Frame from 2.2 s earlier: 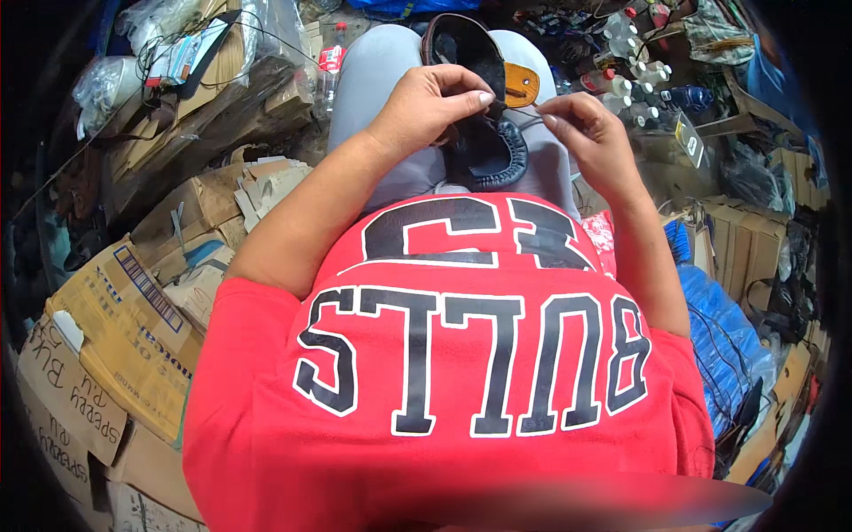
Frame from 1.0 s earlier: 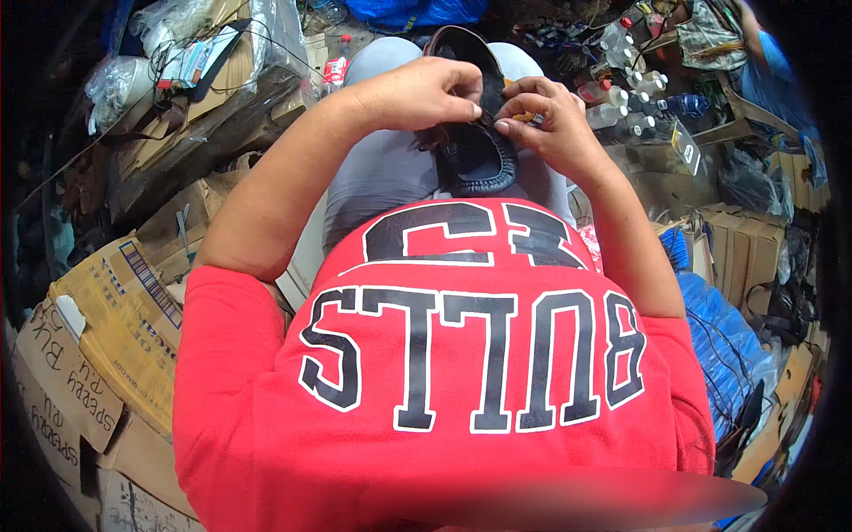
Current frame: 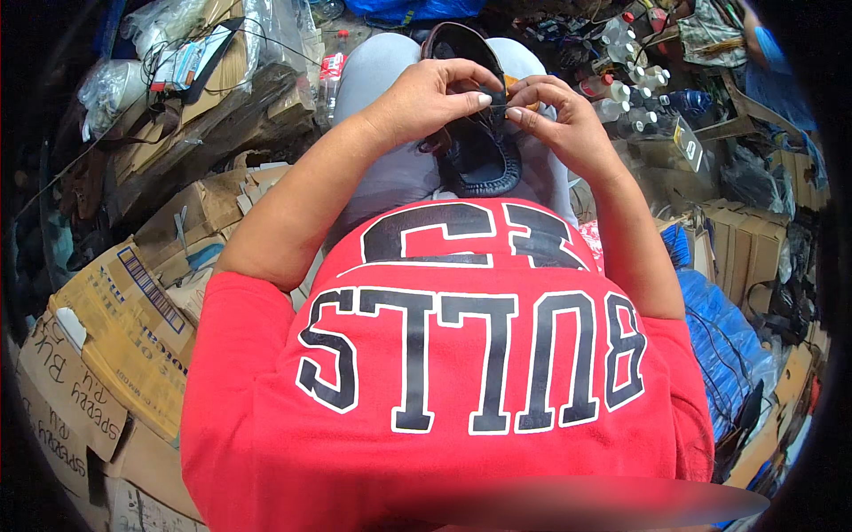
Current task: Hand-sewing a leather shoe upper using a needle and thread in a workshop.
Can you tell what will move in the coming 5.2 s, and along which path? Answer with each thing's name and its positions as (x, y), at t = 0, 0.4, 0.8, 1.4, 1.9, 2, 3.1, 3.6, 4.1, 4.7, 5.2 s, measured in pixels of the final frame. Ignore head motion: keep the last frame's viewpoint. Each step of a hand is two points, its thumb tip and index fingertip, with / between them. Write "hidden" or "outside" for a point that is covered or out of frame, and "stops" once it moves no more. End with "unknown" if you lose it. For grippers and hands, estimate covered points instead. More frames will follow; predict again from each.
needle with dark thread: (498, 105) (491, 110) (492, 104) (491, 103) (496, 103) (498, 101) (494, 108) (498, 99) (496, 100) (546, 68) (493, 101)
left hand: (487, 102)/(495, 90) (478, 103)/(481, 99) (484, 101)/(487, 88) (482, 102)/(479, 88) (476, 106)/(482, 102) (470, 105)/(475, 103) (473, 103)/(477, 98) (473, 108)/(475, 105) (471, 99)/(475, 95) stops
right hand: (511, 116)/(518, 110) (516, 107)/(521, 90) (503, 115)/(507, 99) (502, 114)/(504, 104) (516, 103)/(519, 95) (525, 104)/(526, 95) (555, 67)/(542, 51) (530, 67)/(530, 60) (550, 66)/(541, 40) (659, 18)/(649, 9) (514, 99)/(511, 81)

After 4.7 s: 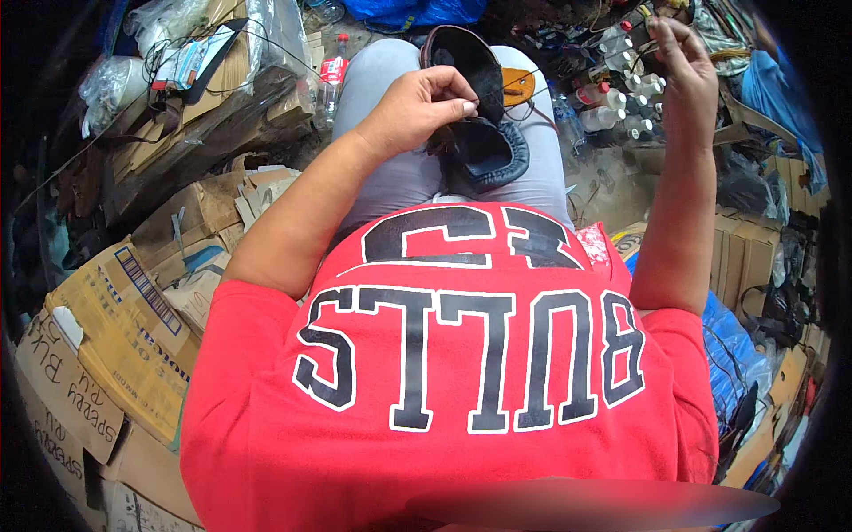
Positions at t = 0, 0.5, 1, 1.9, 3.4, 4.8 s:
needle with dark thread: (546, 77) (493, 109) (536, 77) (498, 120) (523, 114) (486, 112)
left hand: (470, 112)/(472, 108) (471, 109)/(475, 106) (475, 112)/(474, 109) (488, 123)/(488, 116) (500, 114)/(499, 112) (473, 101)/(473, 97)
right hand: (658, 30)/(648, 21) (514, 108)/(512, 90) (599, 24)/(602, 30) (503, 141)/(509, 133) (547, 109)/(536, 107) (508, 137)/(503, 120)

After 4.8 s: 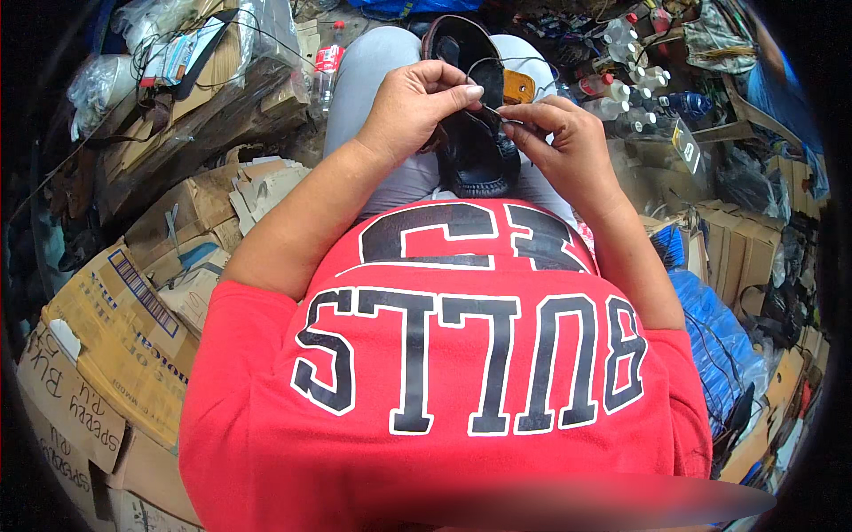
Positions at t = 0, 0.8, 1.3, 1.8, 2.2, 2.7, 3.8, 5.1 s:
needle with dark thread: (489, 105) (489, 106) (489, 106) (488, 105) (487, 104) (492, 101) (504, 114) (502, 94)
left hand: (475, 93)/(474, 89) (476, 93)/(477, 89) (476, 94)/(477, 90) (476, 92)/(477, 88) (475, 92)/(476, 87) (479, 104)/(482, 89) (494, 111)/(484, 74) (506, 129)/(506, 74)
right hand: (511, 131)/(506, 114) (511, 127)/(506, 112) (512, 128)/(506, 114) (509, 127)/(506, 113) (505, 123)/(503, 110) (500, 119)/(504, 111) (499, 126)/(502, 115) (501, 103)/(502, 97)

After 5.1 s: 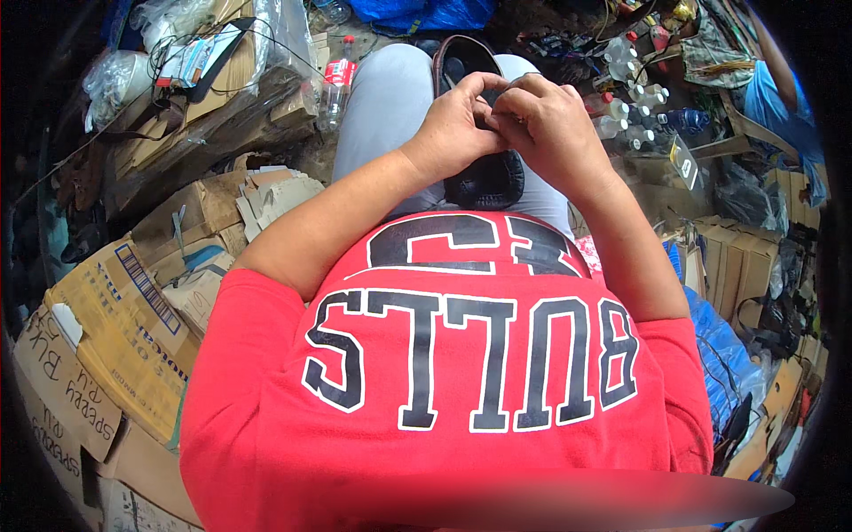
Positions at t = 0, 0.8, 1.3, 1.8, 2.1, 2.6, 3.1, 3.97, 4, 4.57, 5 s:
dark leather shoe upper with tan flaps: (479, 140) (480, 139) (478, 131) (485, 136) (483, 131) (484, 129) (492, 127) (484, 124) (484, 124) (480, 126) (474, 124)
needle with dark thread: (503, 112) (524, 113) (535, 107) (531, 126) (557, 132) (581, 97) (597, 127) (547, 135) (547, 133) (558, 126) (581, 130)
left hand: (507, 145)/(508, 92) (520, 142)/(517, 96) (518, 150)/(520, 121) (504, 137)/(515, 115) (505, 146)/(515, 123) (511, 149)/(513, 137) (525, 136)/(525, 114) (491, 135)/(502, 116) (492, 136)/(503, 117) (516, 149)/(505, 142) (481, 142)/(477, 152)
right hand: (502, 121)/(504, 115) (532, 80)/(531, 72) (737, 55)/(708, 37) (546, 110)/(547, 85) (592, 119)/(597, 120) (628, 100)/(637, 93) (635, 128)/(644, 121) (597, 151)/(602, 154) (602, 146)/(606, 148) (641, 98)/(619, 102) (720, 127)/(704, 134)

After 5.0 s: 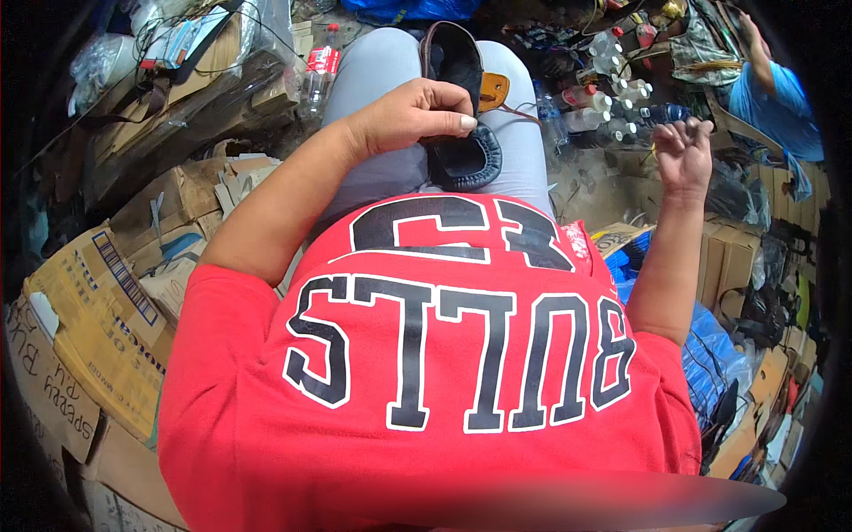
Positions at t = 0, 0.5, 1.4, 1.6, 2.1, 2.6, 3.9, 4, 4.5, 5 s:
dark leather shoe upper with tan flaps: (462, 106) (461, 115) (509, 67) (528, 83) (526, 81) (517, 73) (493, 76) (492, 77) (479, 80) (482, 77)
needle with dark thread: (566, 120) (597, 144) (548, 74) (555, 100) hidden hidden (486, 114) (486, 116) (470, 81) (490, 84)
left hand: (468, 124)/(464, 134) (466, 112)/(472, 109) (462, 87)/(468, 87) (488, 115)/(491, 117) (503, 129)/(505, 114) (508, 116)/(519, 118) (470, 121)/(477, 117) (467, 120)/(475, 117) (460, 68)/(458, 74) (483, 62)/(491, 69)
right hand: (706, 122)/(690, 127) (806, 212)/(802, 175) (552, 81)/(545, 68) (566, 101)/(561, 90) (551, 144)/(562, 136) (562, 115)/(564, 99) (522, 94)/(513, 99) (521, 94)/(513, 99) (516, 88)/(508, 96) (534, 67)/(534, 73)

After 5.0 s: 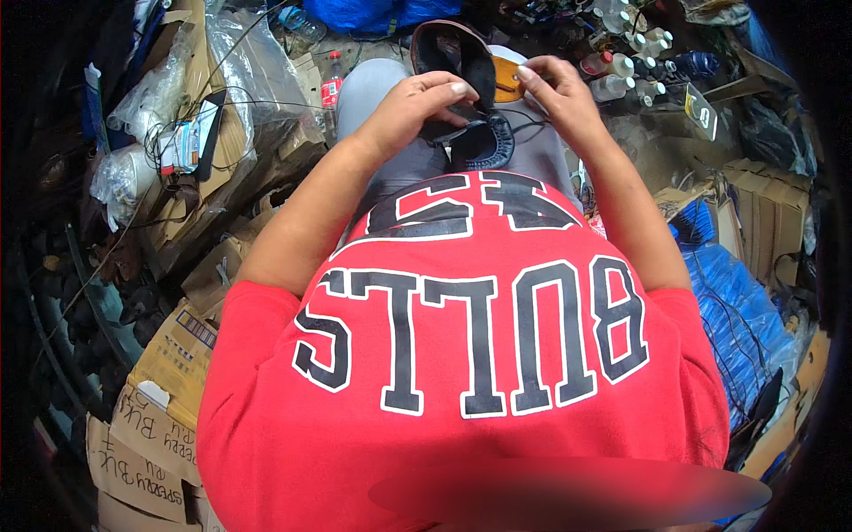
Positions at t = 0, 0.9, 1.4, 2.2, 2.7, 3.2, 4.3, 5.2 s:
needle with dark thread: (477, 112) (492, 120) (450, 107) (419, 105) (485, 127) (374, 83) (276, 110) (384, 135)
left hand: (460, 94)/(475, 92) (481, 126)/(483, 119) (349, 70)/(369, 69) (366, 95)/(372, 99) (465, 139)/(471, 127) (241, 65)/(254, 70) unknown
right hand: (521, 72)/(525, 73) (495, 79)/(512, 64) (506, 96)/(498, 83) (512, 97)/(502, 90) (518, 100)/(506, 91) (519, 98)/(506, 89) (509, 100)/(501, 91) (517, 100)/(511, 100)

